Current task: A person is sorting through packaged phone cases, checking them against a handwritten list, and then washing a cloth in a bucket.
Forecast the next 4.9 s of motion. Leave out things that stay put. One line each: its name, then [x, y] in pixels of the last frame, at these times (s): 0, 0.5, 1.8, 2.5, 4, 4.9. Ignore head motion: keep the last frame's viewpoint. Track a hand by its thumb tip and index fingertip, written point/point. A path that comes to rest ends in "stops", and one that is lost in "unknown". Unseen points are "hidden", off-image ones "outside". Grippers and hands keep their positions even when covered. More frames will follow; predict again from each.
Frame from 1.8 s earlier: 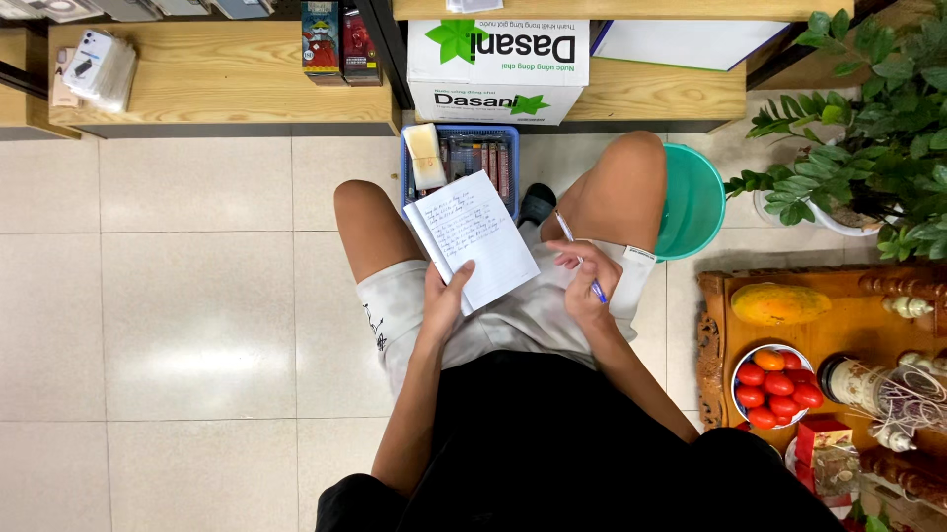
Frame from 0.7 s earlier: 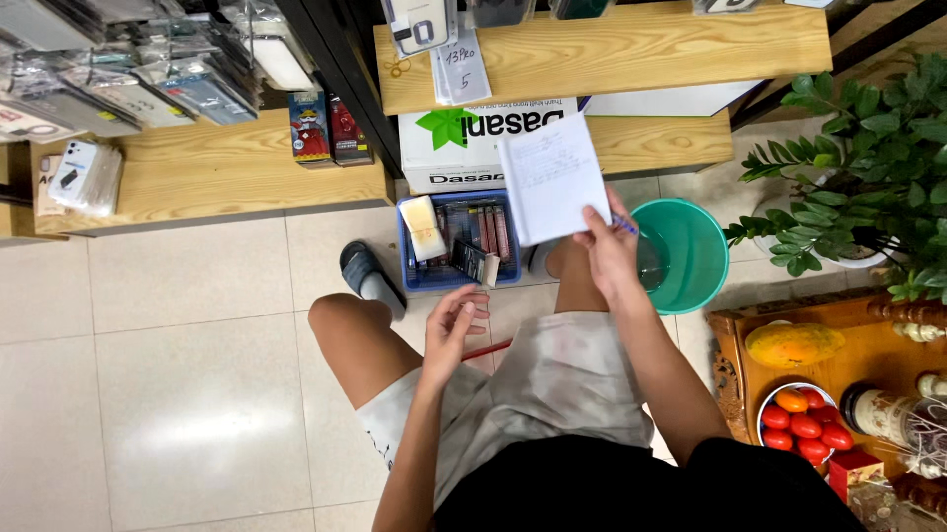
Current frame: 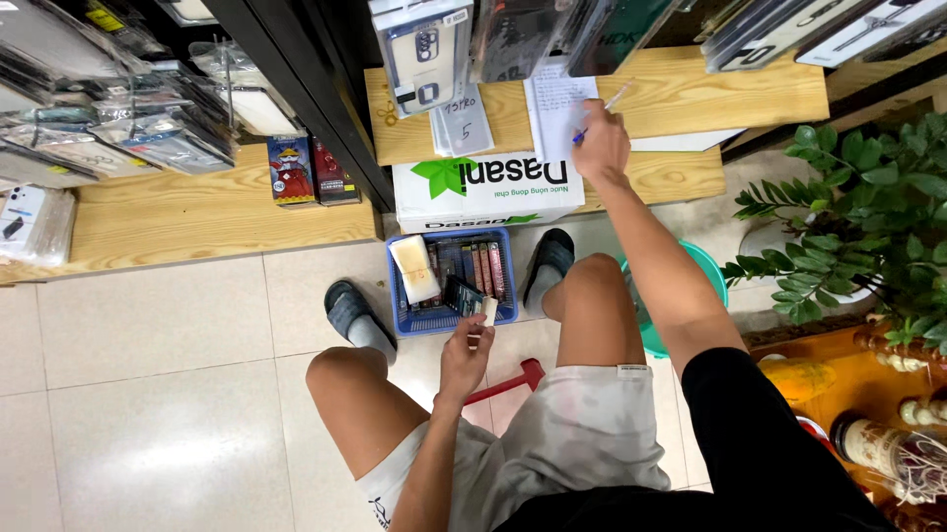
blue ballpoint pen: [598, 117] [557, 118] stops
stack of white labelled packets: [460, 117] [462, 118] [479, 105] [489, 94] [505, 319] [483, 323]
left hand: [488, 329]/[485, 319] [490, 328]/[486, 317] [493, 329]/[489, 319] [495, 328]/[490, 318] [556, 363]/[506, 306] [510, 328]/[475, 303]
right hand: [575, 132]/[584, 108] [463, 115]/[490, 127] [460, 142]/[520, 105] [481, 112]/[497, 90] [548, 311]/[514, 316] [516, 360]/[515, 332]

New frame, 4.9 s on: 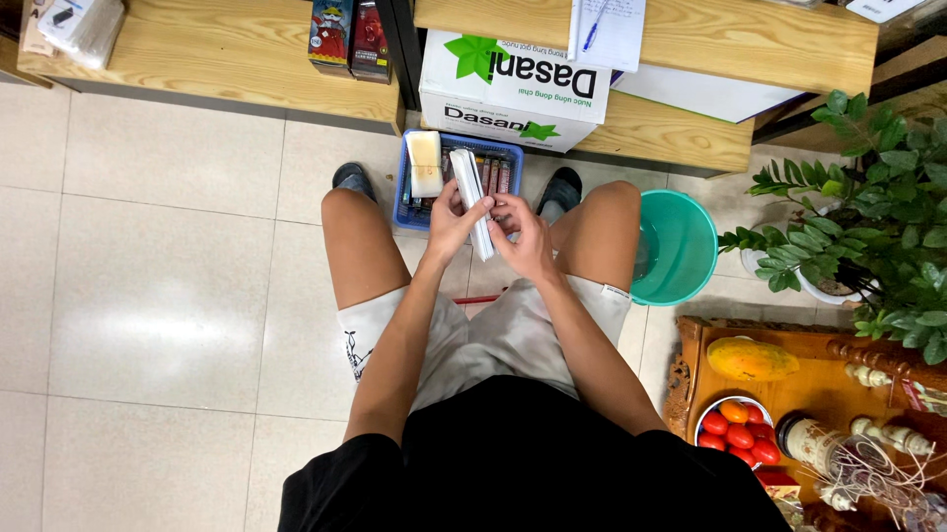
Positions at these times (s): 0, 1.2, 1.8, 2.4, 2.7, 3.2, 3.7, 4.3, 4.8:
left hand: [494, 199]/[469, 177] [484, 194]/[468, 169] [485, 197]/[469, 170] [481, 193]/[469, 176] [480, 192]/[470, 177] [479, 193]/[470, 179] [484, 193]/[472, 175] [480, 193]/[469, 176] [477, 190]/[471, 182]

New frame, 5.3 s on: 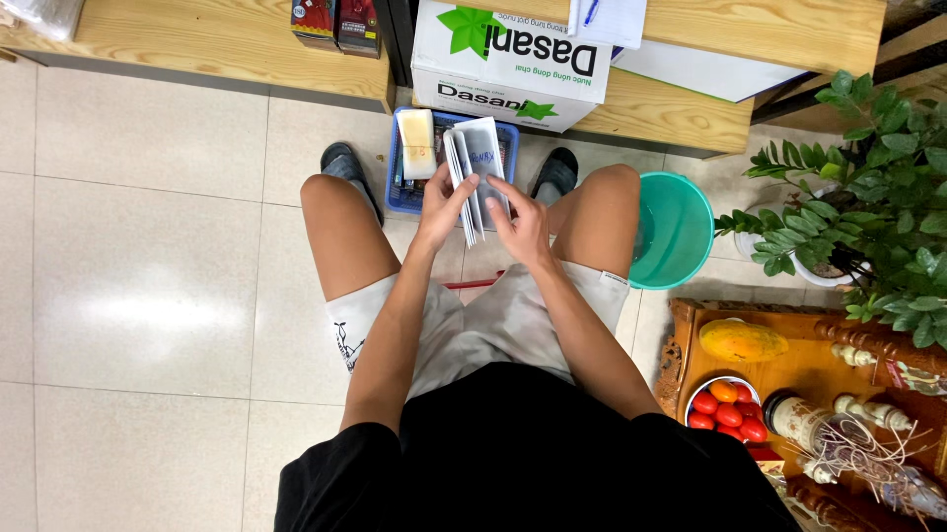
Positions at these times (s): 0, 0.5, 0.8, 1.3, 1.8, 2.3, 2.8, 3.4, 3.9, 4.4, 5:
right hand: [491, 199]/[488, 175] [487, 204]/[493, 170] [485, 204]/[484, 182] [476, 212]/[483, 180] [493, 204]/[494, 171] [472, 215]/[481, 179] [487, 208]/[489, 174] [468, 219]/[475, 187] [482, 210]/[484, 189] [473, 220]/[476, 201] [488, 212]/[497, 183]

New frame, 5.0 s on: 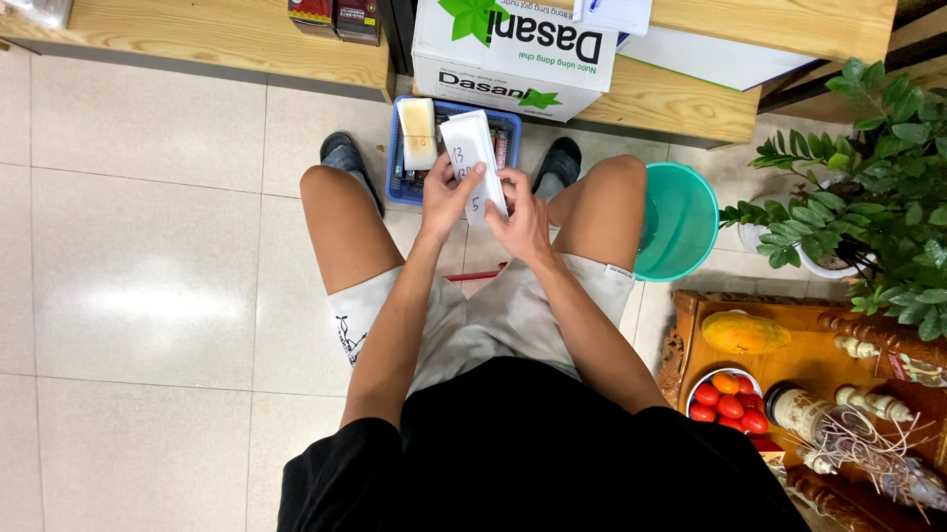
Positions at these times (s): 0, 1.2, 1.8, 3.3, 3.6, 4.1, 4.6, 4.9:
blue ballpoint pen: [595, 4] [595, 4] [595, 4] outside outside [603, 5] [602, 45] [605, 29]
stack of white labelled packets: [473, 166] [449, 167] [460, 147] outside stops
left hand: [484, 166]/[462, 150] [492, 171]/[443, 140] [470, 137]/[463, 138] [496, 153]/[490, 137] [499, 153]/[494, 142] [505, 160]/[499, 148] [511, 167]/[506, 158] [513, 169]/[509, 159]
right hand: [488, 204]/[498, 174] [479, 204]/[487, 162] [483, 192]/[485, 197] outside [570, 37]/outside [609, 43]/[592, 40] [608, 43]/[605, 46] [602, 21]/[591, 21]

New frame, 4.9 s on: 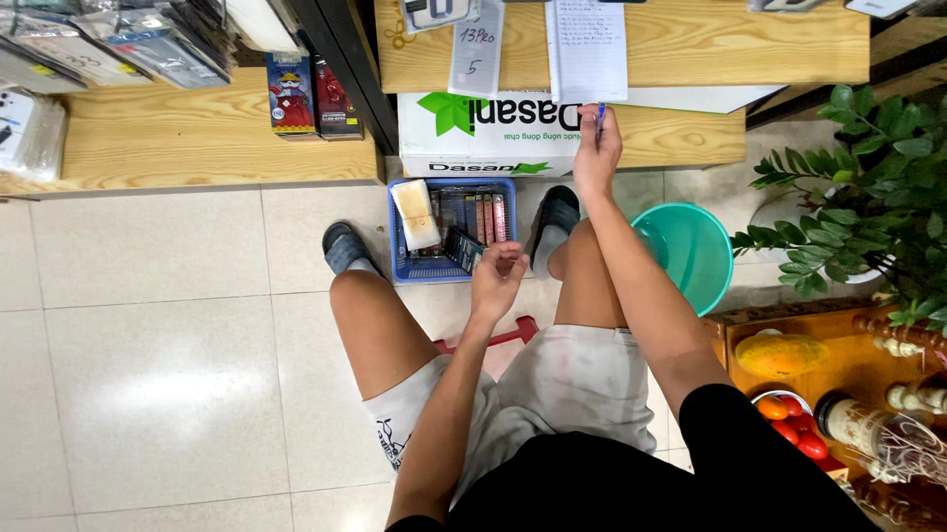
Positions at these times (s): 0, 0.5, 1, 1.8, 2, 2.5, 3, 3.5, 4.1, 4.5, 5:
white notebook with handwritten list: [587, 49] [587, 49] [590, 47] [588, 261] [580, 297] [555, 303] [537, 296] [533, 304] [546, 303] stops
blue ballpoint pen: [599, 126] [582, 109] [605, 88] [675, 364] [678, 448] [765, 469] [660, 356] [617, 352] [654, 355] stops
left hand: [526, 258]/[520, 247] [524, 246]/[519, 239] [520, 245]/[517, 238] [590, 297]/[563, 277] [602, 338]/[566, 305] [580, 366]/[558, 340] [549, 351]/[534, 327] [554, 354]/[537, 323] [548, 348]/[543, 316] stops
right hand: [593, 109]/[581, 110] [562, 114]/[580, 103] [595, 90]/[597, 65] [648, 346]/[624, 323] [639, 416]/[619, 402] [795, 457]/[724, 414] [628, 329]/[625, 320] [579, 337]/[564, 331] [606, 329]/[608, 325] [615, 334]/[615, 333] [611, 331]/[608, 330]

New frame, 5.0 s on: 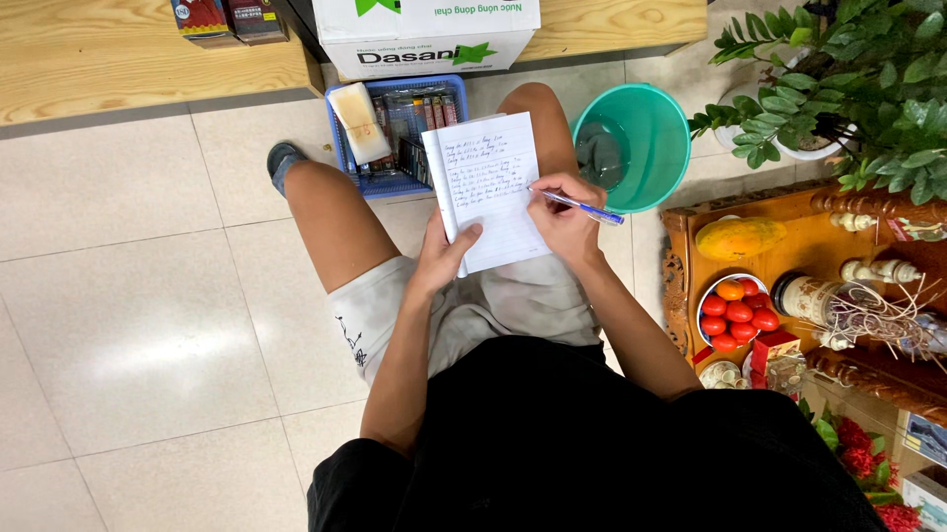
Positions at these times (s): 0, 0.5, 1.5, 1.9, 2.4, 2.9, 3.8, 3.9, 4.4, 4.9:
white notebook with handwritten list: [487, 194] [487, 193] [488, 192] [489, 193] [489, 193] [478, 190] [454, 168] [450, 169] [466, 172] [457, 135]
blue ballpoint pen: [576, 204] [577, 204] [579, 204] [583, 204] [598, 206] [583, 196] [437, 213] [433, 209] [446, 215] [439, 173]
left hand: [480, 227]/[472, 189] [478, 227]/[470, 191] [480, 226]/[472, 192] [481, 225]/[471, 189] [483, 224]/[472, 190] [475, 216]/[458, 186] [449, 189]/[449, 178] [448, 188]/[446, 177] [467, 193]/[456, 180] [454, 184]/[450, 164]
right hand: [538, 191]/[534, 189] [540, 190]/[535, 189] [542, 189]/[539, 189] [546, 188]/[541, 188] [558, 179]/[562, 178] [604, 199]/[568, 183] [432, 272]/[443, 176] [448, 256]/[462, 174] [465, 241]/[480, 216] [457, 200]/[469, 191]

